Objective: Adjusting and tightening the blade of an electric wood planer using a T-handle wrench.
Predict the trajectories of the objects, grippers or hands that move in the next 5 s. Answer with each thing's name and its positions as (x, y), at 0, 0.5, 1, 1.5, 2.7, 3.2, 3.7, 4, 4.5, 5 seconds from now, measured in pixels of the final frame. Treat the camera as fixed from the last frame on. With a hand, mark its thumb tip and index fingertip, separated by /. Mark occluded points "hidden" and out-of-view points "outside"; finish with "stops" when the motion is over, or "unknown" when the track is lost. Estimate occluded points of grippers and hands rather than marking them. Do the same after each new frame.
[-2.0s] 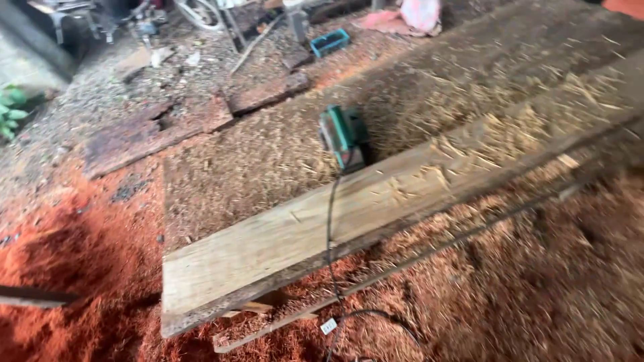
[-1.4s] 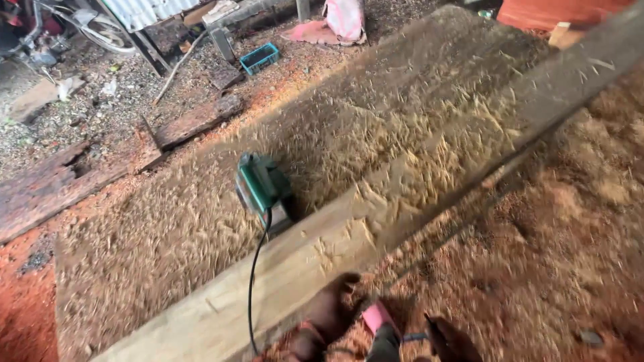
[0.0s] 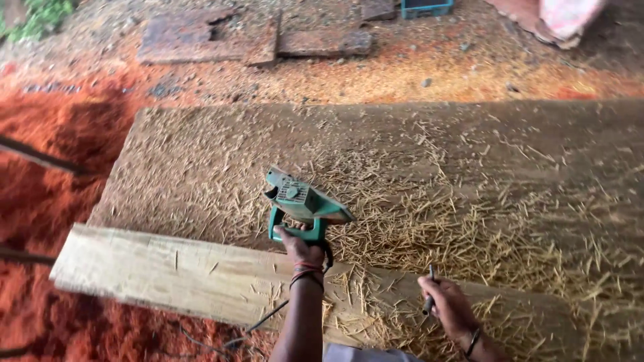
green electric wood planer: (304, 207) (310, 216) (326, 201) (311, 204) (326, 219) (333, 212) (335, 219) (327, 219) (334, 221) (334, 218)
metal T-handle wrench: (431, 291) (364, 227) (376, 213) (367, 209) (382, 206) (386, 215) (380, 204) (380, 205) (387, 207) (383, 198)
left hand: (276, 228)/(297, 217) (278, 236)/(301, 240) (263, 176)/(271, 187) (243, 165)/(274, 171) (263, 219)/(263, 208) (278, 176)/(281, 182) (282, 180)/(287, 203) (291, 196)/(269, 185) (308, 217)/(306, 197) (311, 218)/(311, 197)
right hand: (428, 279)/(425, 295) (360, 203)/(351, 226) (369, 190)/(363, 209) (356, 187)/(354, 197) (370, 206)/(376, 202) (375, 213)/(377, 212) (372, 203)/(373, 205) (371, 206)/(372, 203) (377, 207)/(376, 202) (374, 200)/(374, 196)

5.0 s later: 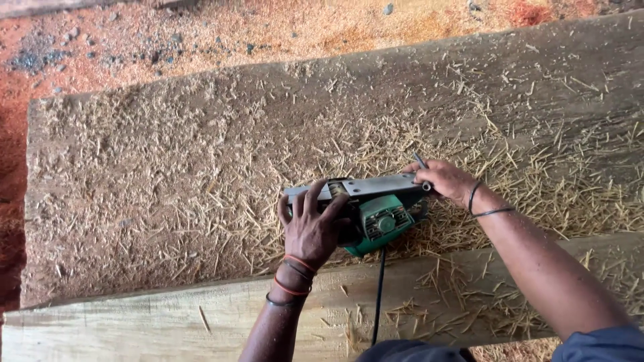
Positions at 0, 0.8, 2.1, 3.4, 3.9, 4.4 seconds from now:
green electric wood planer: (362, 208) (353, 201) (346, 197) stops
metal T-handle wrench: (423, 173) (350, 157) (346, 168) stops
left hand: (351, 223)/(345, 196) (336, 220)/(343, 195) stops
right hand: (415, 179)/(406, 171) (352, 153)/(359, 157) (347, 164)/(355, 172) (345, 168)/(352, 172) (347, 170)/(355, 172) (345, 173)/(344, 171)

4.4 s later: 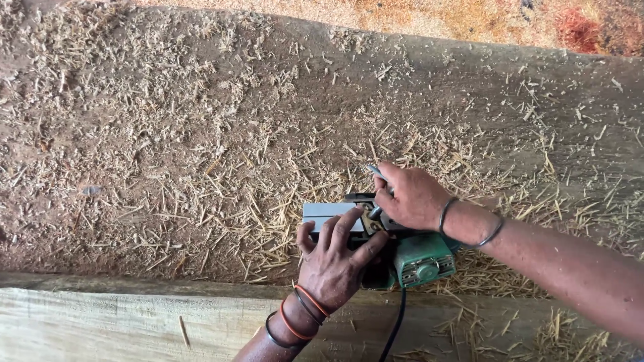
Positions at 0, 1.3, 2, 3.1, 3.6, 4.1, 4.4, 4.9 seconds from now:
metal T-handle wrench: (380, 187) (386, 190) (391, 190) (377, 195) (370, 193) (385, 209) (393, 207) (428, 178)
right hand: (380, 192)/(379, 189) (399, 191)/(387, 195) (390, 195)/(392, 205) (381, 202)/(387, 207) (380, 205)/(385, 207) (381, 211)/(387, 210) (396, 211)/(400, 213) (457, 185)/(433, 177)

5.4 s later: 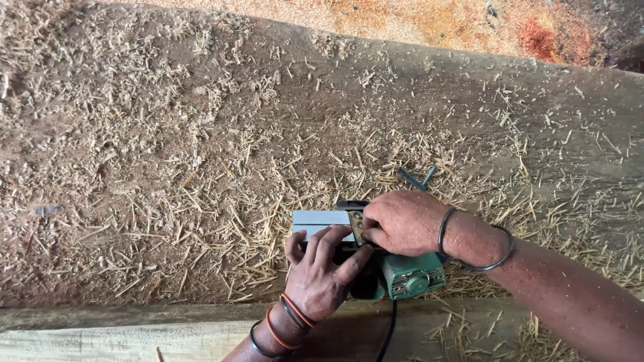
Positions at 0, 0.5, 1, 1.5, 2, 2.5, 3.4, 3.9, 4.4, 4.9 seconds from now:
metal T-handle wrench: (419, 183) (419, 183) (422, 187) (415, 171) (390, 210) (394, 212) (388, 219) (389, 203) stops
right hand: (372, 232)/(379, 233) (375, 231)/(377, 230) (418, 193)/(434, 207) (424, 175)/(424, 165) (392, 210)/(394, 218) (390, 208)/(406, 225) (408, 210)/(384, 222) (385, 202)/(383, 198) (378, 196)/(397, 207) (387, 199)/(385, 203)

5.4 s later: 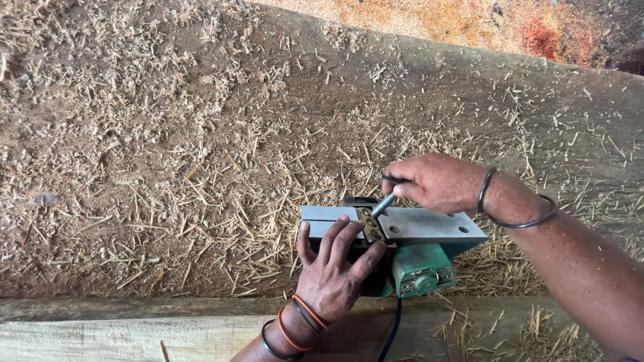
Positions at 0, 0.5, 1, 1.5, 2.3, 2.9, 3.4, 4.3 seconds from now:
metal T-handle wrench: (390, 192) (389, 189) (385, 189) (408, 170) stops
right hand: (403, 193)/(392, 195) (392, 184)/(389, 191) (389, 187)/(392, 195) (411, 168)/(411, 174) (372, 211)/(375, 211) (378, 215)/(381, 217) (382, 220)/(376, 220) (372, 216)/(375, 218)

